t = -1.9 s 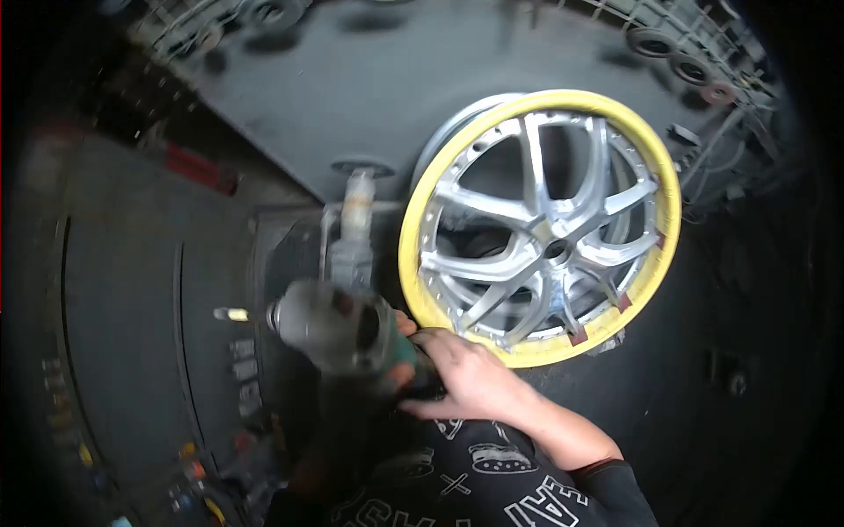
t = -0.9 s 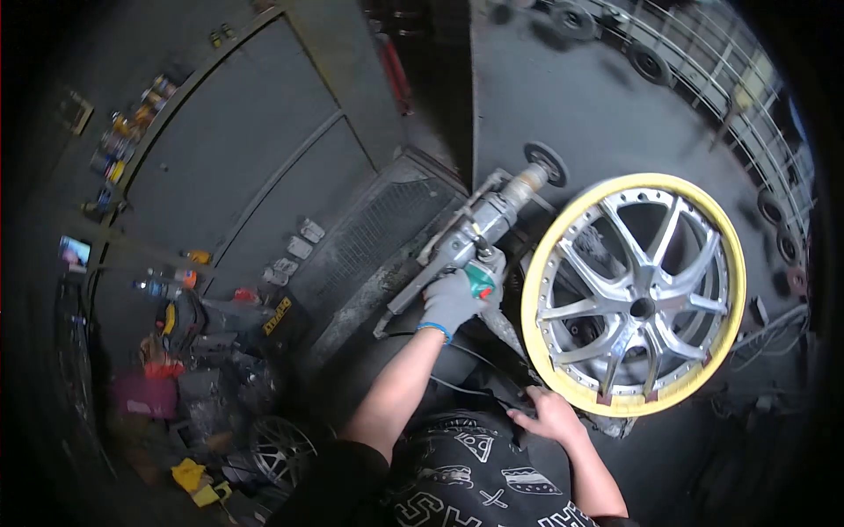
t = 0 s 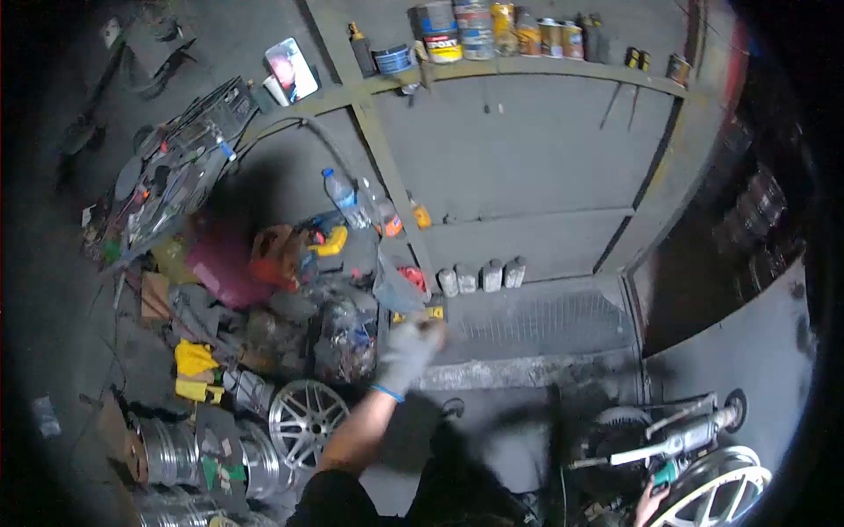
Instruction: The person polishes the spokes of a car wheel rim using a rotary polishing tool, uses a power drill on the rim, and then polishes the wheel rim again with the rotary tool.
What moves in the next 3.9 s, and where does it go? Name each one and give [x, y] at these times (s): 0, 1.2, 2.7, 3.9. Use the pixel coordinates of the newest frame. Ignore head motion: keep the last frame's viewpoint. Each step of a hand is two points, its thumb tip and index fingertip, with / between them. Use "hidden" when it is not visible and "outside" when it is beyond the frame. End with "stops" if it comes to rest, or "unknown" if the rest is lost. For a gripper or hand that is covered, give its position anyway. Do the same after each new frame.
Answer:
left hand: [444, 328]/[434, 319] [314, 269]/[302, 261] unknown
right hand: [654, 480]/[669, 481] [565, 468]/[585, 455] unknown

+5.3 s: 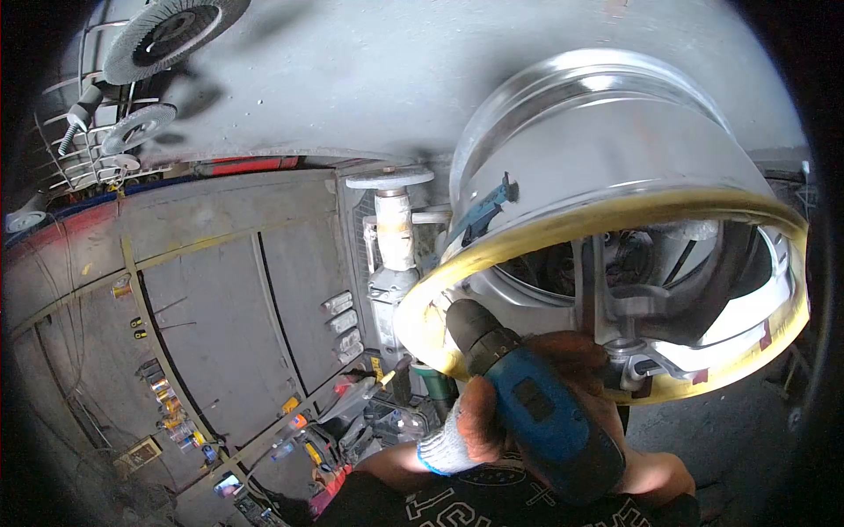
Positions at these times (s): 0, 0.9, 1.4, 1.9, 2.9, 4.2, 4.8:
blue and black cordless drill: [538, 402] [532, 415] [531, 405] [534, 414] [530, 428] [524, 423] [524, 415]
left hand: [446, 400]/[591, 356] [453, 408]/[591, 369] [461, 407]/[593, 369] unknown
right hand: [524, 436]/[520, 384] [515, 443]/[520, 379] [527, 444]/[527, 380] [519, 430]/[511, 375] [522, 456]/[520, 403] [521, 452]/[515, 394] [523, 459]/[525, 387]

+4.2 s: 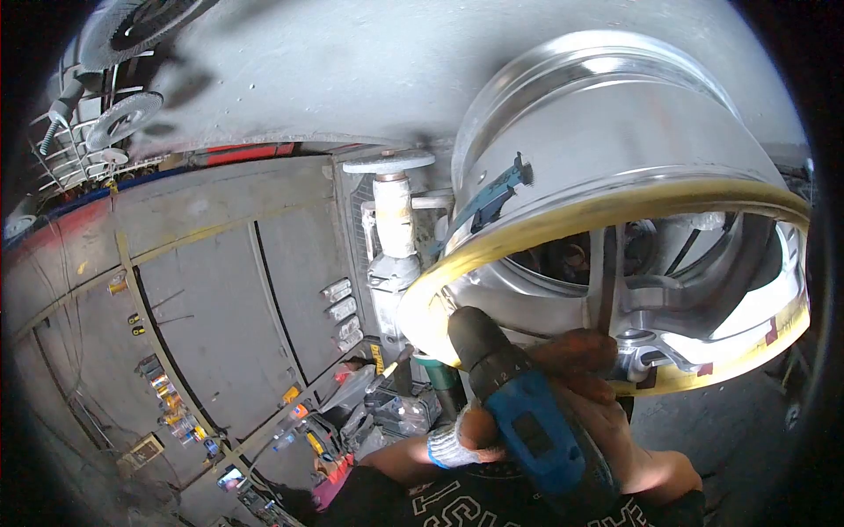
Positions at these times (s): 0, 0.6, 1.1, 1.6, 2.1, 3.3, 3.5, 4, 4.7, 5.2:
blue and black cordless drill: [535, 420] [534, 411] [534, 414] [531, 408] [532, 413] [530, 413] [531, 419] [576, 517] [570, 526] [404, 488]
right hand: [532, 450]/[526, 391] [533, 456]/[535, 382] [534, 452]/[533, 387] [527, 442]/[534, 377] [532, 454]/[534, 377] [533, 450]/[535, 372] [533, 450]/[534, 379] [557, 510]/[573, 488] outside [479, 513]/[475, 488]

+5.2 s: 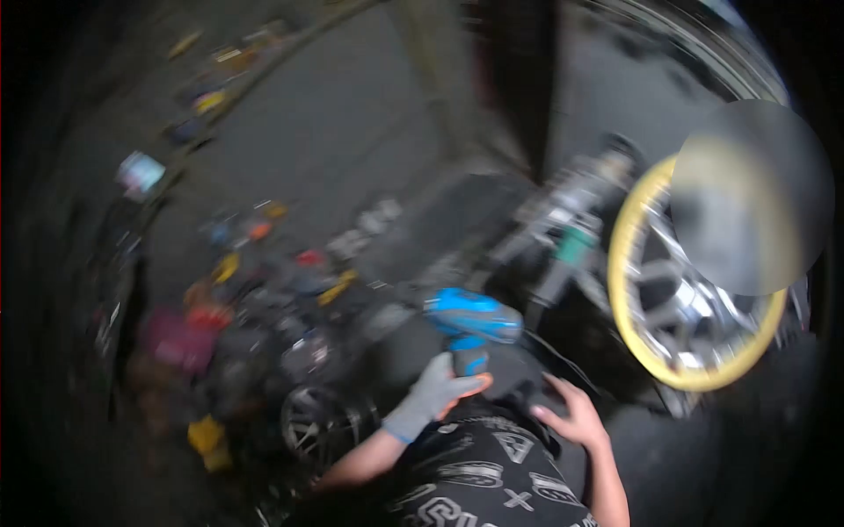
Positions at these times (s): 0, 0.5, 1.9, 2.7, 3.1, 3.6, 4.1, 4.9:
green and silver rotary polishing grinder: [574, 246] [574, 246] [573, 238] [636, 290] [702, 342] [735, 312] [719, 222] [712, 251]
blue and black cordless drill: [471, 320] [220, 269] hidden hidden hidden hidden hidden hidden
left hand: [487, 381]/[480, 362] [239, 286]/[237, 282] [309, 318]/[309, 315] [564, 333]/[614, 305] [644, 339]/[665, 308] [689, 351]/[708, 304] [714, 198]/[716, 246] [700, 266]/[706, 283]
right hand: [533, 414]/[545, 376] [420, 348]/[430, 328] [544, 248]/[565, 260] [585, 303]/[635, 259] [690, 308]/[722, 355] [736, 317]/[745, 312] [703, 246]/[710, 255] [737, 255]/[710, 266]

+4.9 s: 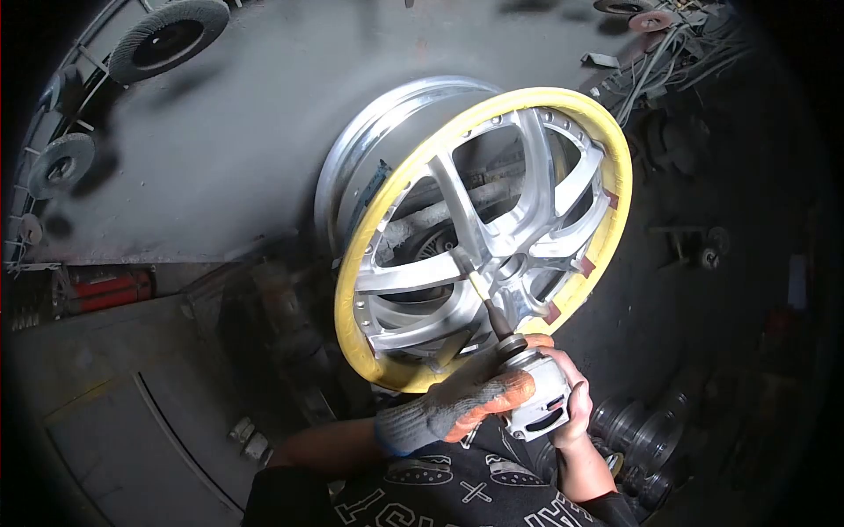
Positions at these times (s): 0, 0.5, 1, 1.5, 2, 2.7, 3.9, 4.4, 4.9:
green and silver rotary polishing grinder: [531, 393] [505, 398] [524, 390] [524, 385] [464, 407] [449, 415] [532, 378] [517, 385] [478, 404]
left hand: [516, 370]/[537, 350] [499, 399]/[519, 351] [497, 368]/[531, 342] [512, 364]/[533, 341] [426, 388]/[476, 350] [403, 394]/[480, 357] [510, 349]/[546, 324] [492, 360]/[532, 332] [437, 381]/[499, 341]
right hand: [581, 384]/[530, 352] [555, 390]/[506, 353] [572, 377]/[523, 346] [571, 372]/[524, 340] [507, 401]/[478, 359] [495, 414]/[477, 363] [585, 354]/[531, 332] [568, 363]/[518, 341] [533, 386]/[490, 346]

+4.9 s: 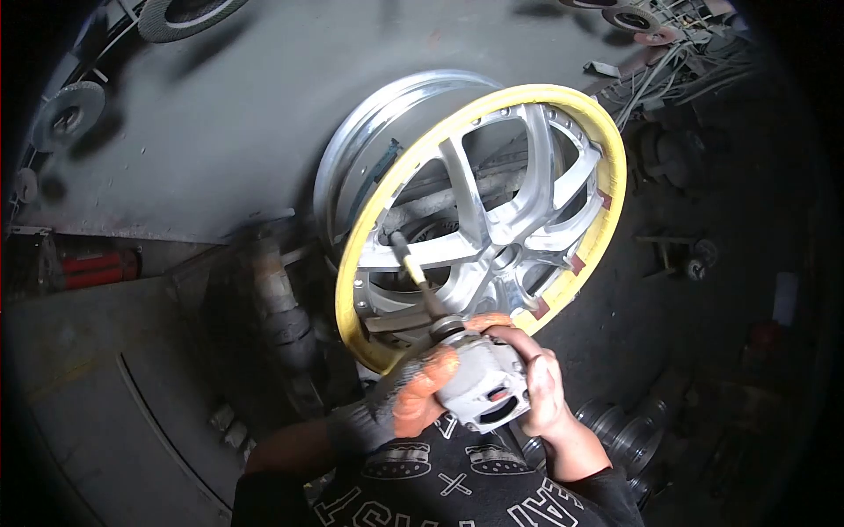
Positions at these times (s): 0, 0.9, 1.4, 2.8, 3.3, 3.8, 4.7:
green and silver rotary polishing grinder: [480, 382] [503, 372] [510, 378] [476, 393] [536, 377] [464, 409] [528, 388]
left hand: [446, 352]/[499, 322] [478, 344]/[515, 320] [494, 343]/[529, 320] [460, 360]/[509, 329] [527, 342]/[552, 326] [449, 385]/[496, 351] [525, 346]/[554, 341]
right hand: [536, 364]/[490, 326] [556, 351]/[506, 330] [566, 357]/[513, 334] [522, 381]/[492, 340] [586, 363]/[536, 335] [505, 399]/[481, 358] [574, 380]/[531, 348]

